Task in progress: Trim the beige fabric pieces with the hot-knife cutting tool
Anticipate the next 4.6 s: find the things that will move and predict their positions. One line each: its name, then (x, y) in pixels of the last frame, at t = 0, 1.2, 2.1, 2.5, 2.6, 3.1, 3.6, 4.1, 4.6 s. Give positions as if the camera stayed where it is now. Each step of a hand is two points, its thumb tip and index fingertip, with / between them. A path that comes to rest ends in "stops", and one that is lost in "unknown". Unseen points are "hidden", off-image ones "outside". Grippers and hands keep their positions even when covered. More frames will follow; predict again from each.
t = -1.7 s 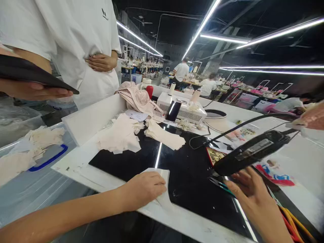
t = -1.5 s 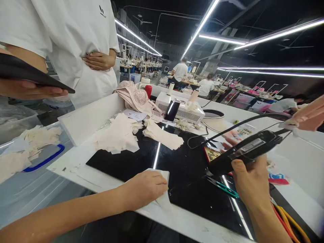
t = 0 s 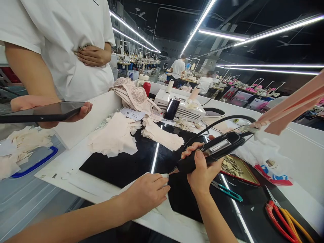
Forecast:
black hot-knife cutter: (212, 151) (207, 151) (211, 150) (207, 151) (207, 150) (204, 149) (203, 151) hidden hidden
beige fabric piece: (162, 192) (161, 193) (160, 193) (161, 194) (161, 194) (160, 194) (161, 198) (158, 173) (146, 178)
left hand: (168, 194)/(169, 189) (163, 192)/(166, 188) (164, 197)/(166, 182) (165, 197)/(166, 182) (165, 197)/(166, 182) (165, 196)/(165, 183) (164, 196)/(165, 183) (161, 190)/(159, 178) (146, 173)/(149, 163)
right hand: (195, 148)/(210, 138) (190, 147)/(205, 138) (192, 147)/(208, 138) (190, 148)/(203, 138) (190, 147)/(204, 138) (188, 147)/(202, 138) (184, 147)/(198, 139) unknown

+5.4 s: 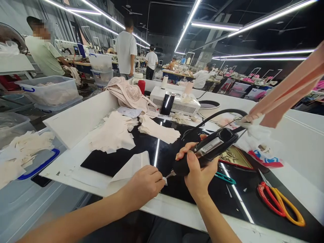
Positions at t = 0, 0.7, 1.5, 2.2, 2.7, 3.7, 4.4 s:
black hot-knife cutter: (207, 150) (207, 148) (207, 148) (210, 148) (209, 150) (215, 156) (201, 148)
left hand: (160, 178)/(162, 184) (162, 175)/(161, 179) (162, 178)/(158, 183) (161, 178)/(160, 183) (161, 178)/(160, 183) (153, 175)/(152, 181) (156, 178)/(154, 183)
right hand: (186, 149)/(199, 139) (185, 149)/(198, 141) (184, 148)/(198, 147) (186, 148)/(201, 144) (187, 149)/(200, 146) (191, 155)/(206, 144) (181, 147)/(196, 136)

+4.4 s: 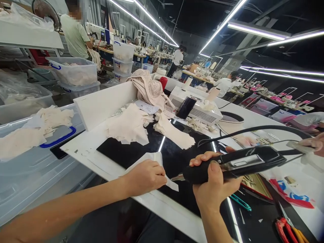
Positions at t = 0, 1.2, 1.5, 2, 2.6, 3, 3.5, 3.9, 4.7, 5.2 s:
black hot-knife cutter: (234, 164) (240, 169) (245, 173) (238, 172) (245, 176) (245, 170) (237, 162) (233, 159) (219, 153) (219, 152)
beige fabric piece: (152, 160) (152, 160) (152, 158) (152, 157) (152, 158) (152, 171) (151, 185) (149, 182) (146, 181) (146, 183)
left hand: (165, 179)/(162, 183) (165, 180)/(162, 183) (165, 180)/(162, 183) (164, 179)/(163, 182) (165, 179)/(164, 182) (152, 168)/(154, 169) (160, 172)/(162, 171) (162, 179)/(168, 172) (157, 180)/(170, 168) (158, 180)/(171, 169)
right hand: (209, 157)/(228, 149) (214, 160)/(234, 153) (215, 164)/(235, 155) (209, 164)/(231, 156) (214, 166)/(236, 159) (219, 161)/(239, 154) (214, 156)/(226, 156) (209, 153)/(219, 154) (200, 149)/(212, 146) (199, 148)/(209, 148)

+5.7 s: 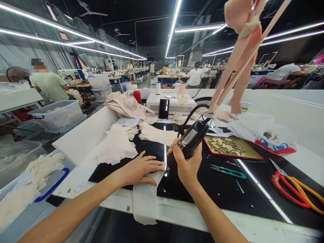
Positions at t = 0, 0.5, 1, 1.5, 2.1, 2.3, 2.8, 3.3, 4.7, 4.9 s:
black hot-knife cutter: (190, 141) (190, 141) (189, 144) (186, 148) (186, 151) (186, 152) (189, 148) (194, 151) (172, 136) (171, 136)
beige fabric piece: (145, 195) (147, 194) (147, 195) (149, 197) (149, 198) (153, 199) (150, 191) (151, 190) (149, 193) (148, 194)
left hand: (158, 185)/(166, 171) (158, 186)/(165, 173) (160, 187)/(166, 176) (160, 188)/(167, 177) (161, 188)/(168, 172) (152, 184)/(150, 187) (145, 181)/(152, 182) (147, 172)/(155, 172) (146, 178)/(152, 176) (146, 177)/(152, 176)
right hand: (172, 144)/(183, 142) (173, 143)/(184, 136) (171, 146)/(183, 135) (169, 151)/(181, 139) (169, 152)/(181, 140) (169, 153)/(182, 140) (170, 150)/(183, 136) (175, 152)/(189, 138) (157, 139)/(168, 129) (156, 139)/(167, 130)

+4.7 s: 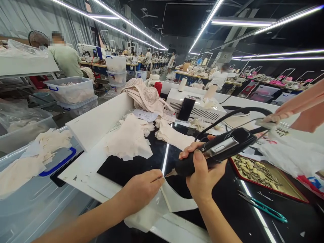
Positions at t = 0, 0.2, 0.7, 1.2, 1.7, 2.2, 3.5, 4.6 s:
black hot-knife cutter: (216, 151) (214, 151) (223, 155) (223, 159) (238, 162) (232, 164) (268, 182) (258, 181)
beige fabric piece: (159, 202) (159, 203) (160, 203) (159, 202) (162, 203) (169, 201) (178, 202) (156, 187)
left hand: (159, 183)/(165, 183) (159, 183)/(165, 183) (159, 183)/(165, 182) (158, 182)/(165, 183) (160, 183)/(167, 183) (162, 192)/(169, 193) (171, 196)/(178, 196) (170, 204)/(181, 206)
right hand: (193, 148)/(209, 138) (191, 149)/(207, 140) (197, 152)/(213, 142) (197, 154)/(214, 145) (209, 158)/(228, 146) (204, 160)/(221, 150) (230, 173)/(253, 163) (220, 174)/(241, 163)

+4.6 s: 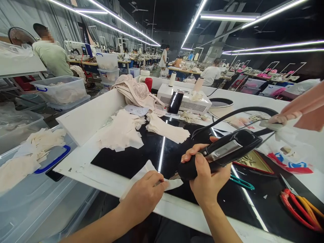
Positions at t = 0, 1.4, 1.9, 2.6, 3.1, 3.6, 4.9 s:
black hot-knife cutter: (221, 153) (218, 146) (260, 137) stops
beige fabric piece: (147, 172) (162, 187) (156, 173) (162, 148) (165, 129) (162, 128) (166, 132)
left hand: (158, 185)/(168, 185) (160, 178)/(164, 177) (156, 164)/(157, 165) (161, 126)/(159, 129) (159, 118)/(156, 115) (155, 121)/(153, 117) unknown

